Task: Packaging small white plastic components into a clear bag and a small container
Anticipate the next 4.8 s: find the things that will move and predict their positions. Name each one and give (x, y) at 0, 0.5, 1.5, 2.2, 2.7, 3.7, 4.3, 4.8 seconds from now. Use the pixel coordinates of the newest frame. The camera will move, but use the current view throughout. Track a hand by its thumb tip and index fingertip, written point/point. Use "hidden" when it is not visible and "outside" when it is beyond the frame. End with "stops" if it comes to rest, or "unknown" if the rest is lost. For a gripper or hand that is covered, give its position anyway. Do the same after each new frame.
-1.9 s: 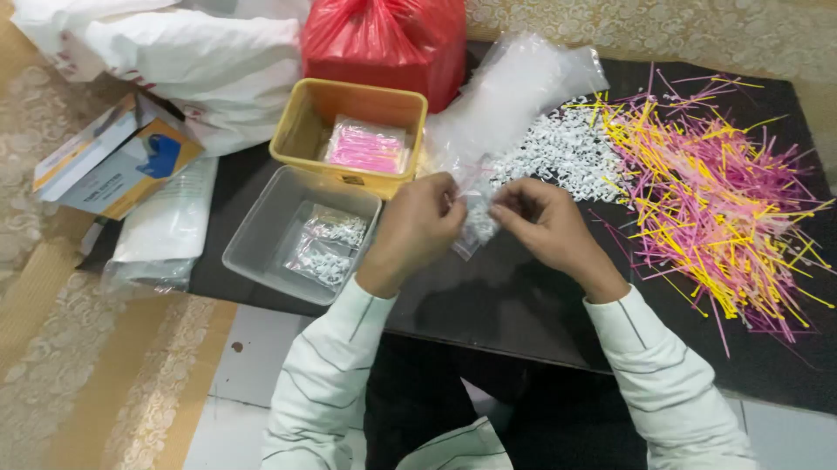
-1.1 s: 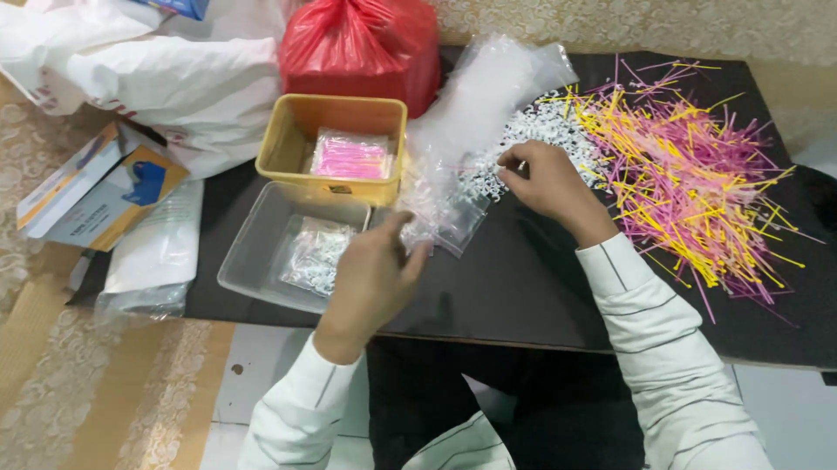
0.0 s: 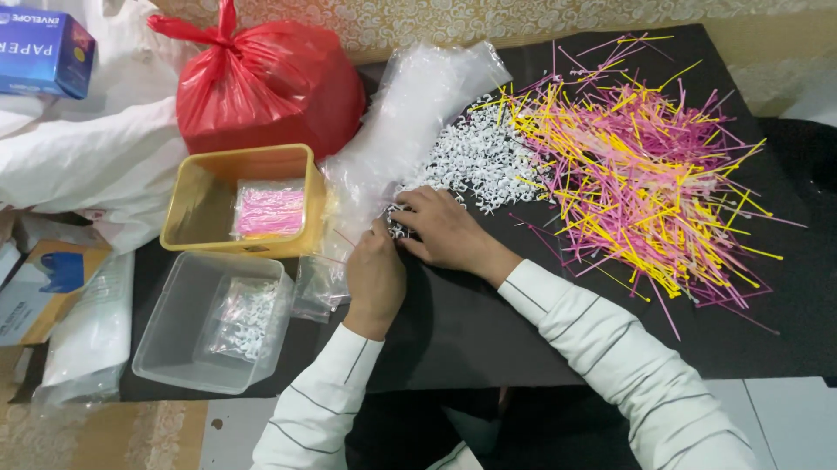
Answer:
small bunch of white plastic hooks: hidden hidden (450, 236) (455, 246) (465, 266) stops
left hand: (388, 246)/(384, 238) (396, 246)/(396, 229) (434, 259)/(431, 258) (443, 263)/(443, 249) (437, 245)/(446, 232) (444, 250)/(449, 236) (449, 259)/(457, 242) (454, 271)/(456, 237)
right hand: (402, 243)/(391, 217) (445, 237)/(438, 212) (473, 248)/(470, 242) (472, 251)/(470, 245) (468, 246)/(460, 240) (481, 234)/(481, 231) (489, 252)/(486, 240) (488, 231)/(474, 222)

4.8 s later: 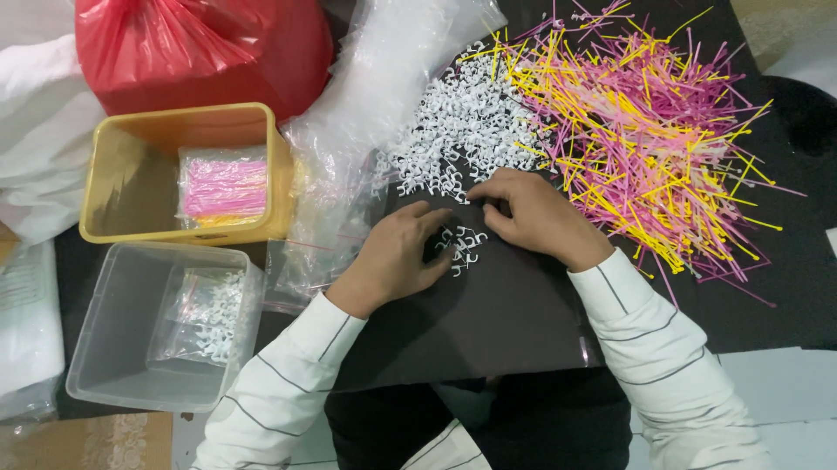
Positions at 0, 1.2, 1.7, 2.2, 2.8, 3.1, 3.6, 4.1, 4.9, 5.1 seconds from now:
left hand: (449, 254)/(450, 215) (439, 216)/(443, 194) (433, 209)/(433, 189) (430, 209)/(437, 187) (432, 224)/(447, 202) (440, 231)/(450, 213) (460, 290)/(451, 222) (423, 212)/(419, 186) (428, 209)/(431, 188) (432, 208)/(434, 193)
right hand: (486, 208)/(469, 197) (468, 208)/(461, 189) (467, 194)/(459, 182) (474, 203)/(448, 194) (476, 209)/(465, 195) (468, 219)/(459, 206) (489, 269)/(467, 216) (448, 187)/(431, 162) (461, 193)/(449, 178) (463, 193)/(452, 179)

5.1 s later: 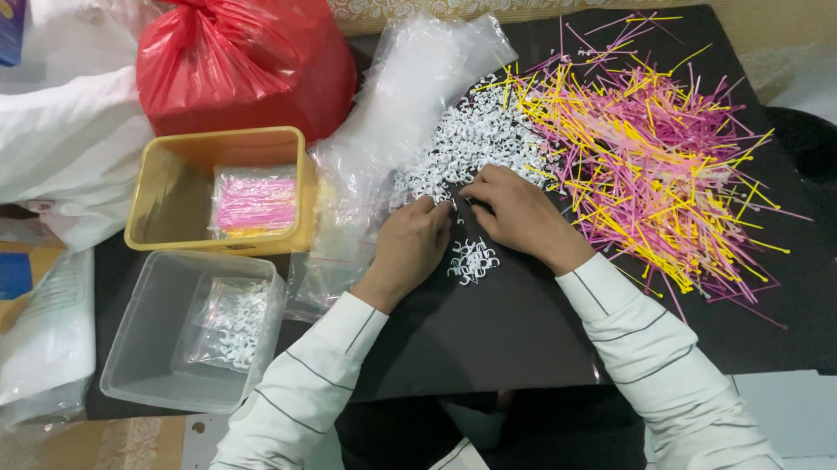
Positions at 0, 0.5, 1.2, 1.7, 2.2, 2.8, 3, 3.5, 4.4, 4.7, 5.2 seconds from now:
left hand: (446, 225)/(448, 212) (448, 228)/(450, 220) (448, 242)/(445, 244) (453, 247)/(451, 243) (453, 242)/(455, 233) (429, 212)/(429, 209) (436, 218)/(438, 217) (452, 246)/(459, 238) (462, 280)/(457, 246) (470, 290)/(458, 229) (485, 283)/(471, 232)
right hand: (476, 212)/(466, 199) (473, 212)/(469, 204) (477, 208)/(475, 199) (476, 216)/(478, 212) (477, 222)/(479, 214) (461, 225)/(454, 213) (470, 212)/(461, 208) (476, 204)/(470, 193) (486, 270)/(479, 242) (501, 270)/(489, 237) (510, 233)/(503, 206)

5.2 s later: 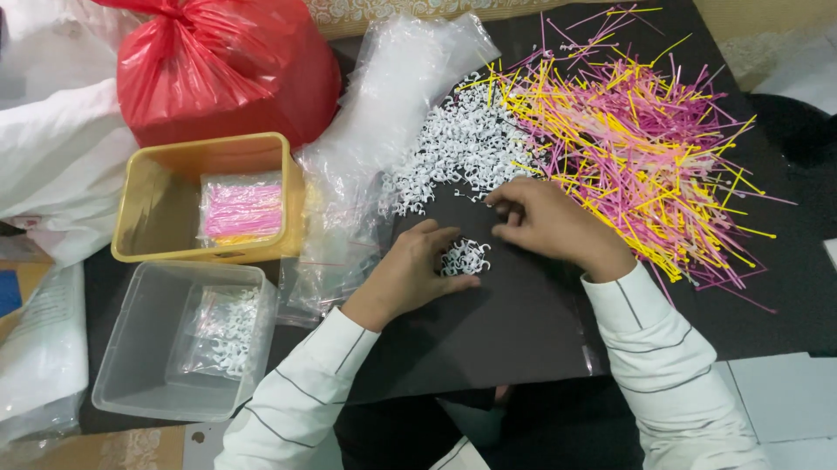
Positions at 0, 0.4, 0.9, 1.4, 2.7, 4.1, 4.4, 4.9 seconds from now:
left hand: (474, 283)/(459, 232) (460, 229)/(458, 211) (458, 214)/(462, 199) (452, 214)/(455, 199) (454, 220)/(453, 207) (445, 237)/(433, 214) (446, 227)/(444, 208) (449, 214)/(458, 199)
right hand: (498, 232)/(490, 205) (497, 206)/(490, 189) (491, 205)/(486, 189) (482, 193)/(479, 191) (478, 244)/(467, 232) (484, 244)/(477, 219) (504, 204)/(500, 188) (501, 206)/(493, 189)

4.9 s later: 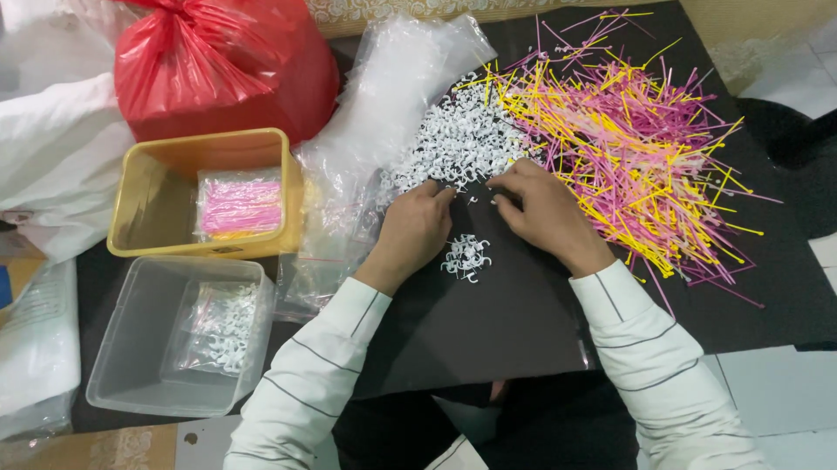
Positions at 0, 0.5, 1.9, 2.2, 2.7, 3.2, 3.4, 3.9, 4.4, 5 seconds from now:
left hand: (445, 211)/(454, 196) (445, 215)/(459, 198) (441, 229)/(453, 214) (441, 228)/(453, 215) (440, 227)/(452, 216) (451, 276)/(451, 246) (443, 253)/(433, 229) (384, 209)/(365, 182) (373, 202)/(370, 196) (377, 211)/(375, 201)
right hand: (496, 202)/(488, 185) (486, 224)/(480, 215) (495, 205)/(487, 193) (487, 224)/(480, 211) (475, 242)/(467, 229) (479, 292)/(464, 236) (473, 279)/(466, 227) (481, 223)/(478, 203) stops

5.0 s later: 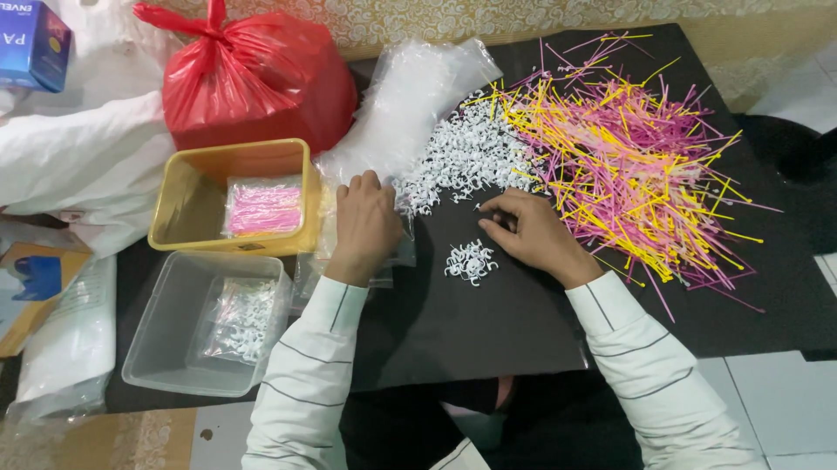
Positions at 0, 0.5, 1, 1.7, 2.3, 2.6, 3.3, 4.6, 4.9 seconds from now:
small clear zip bag: hidden (447, 209) (441, 176) (458, 196) (460, 199) (456, 200) (453, 205) (468, 213) (466, 212)
left hand: (389, 217)/(387, 208) (421, 192)/(422, 189) (434, 196)/(406, 154) (473, 213)/(462, 164) (469, 210)/(464, 173) (467, 211)/(457, 168) (467, 218)/(461, 175) (473, 232)/(473, 187) (474, 230)/(472, 186)
right hand: (484, 227)/(481, 212) (469, 217)/(475, 176) (468, 186)/(468, 182) (475, 179)/(473, 198) (483, 177)/(479, 183) (480, 284)/(464, 239) (476, 275)/(468, 266) (481, 210)/(478, 188) (479, 198)/(470, 183)

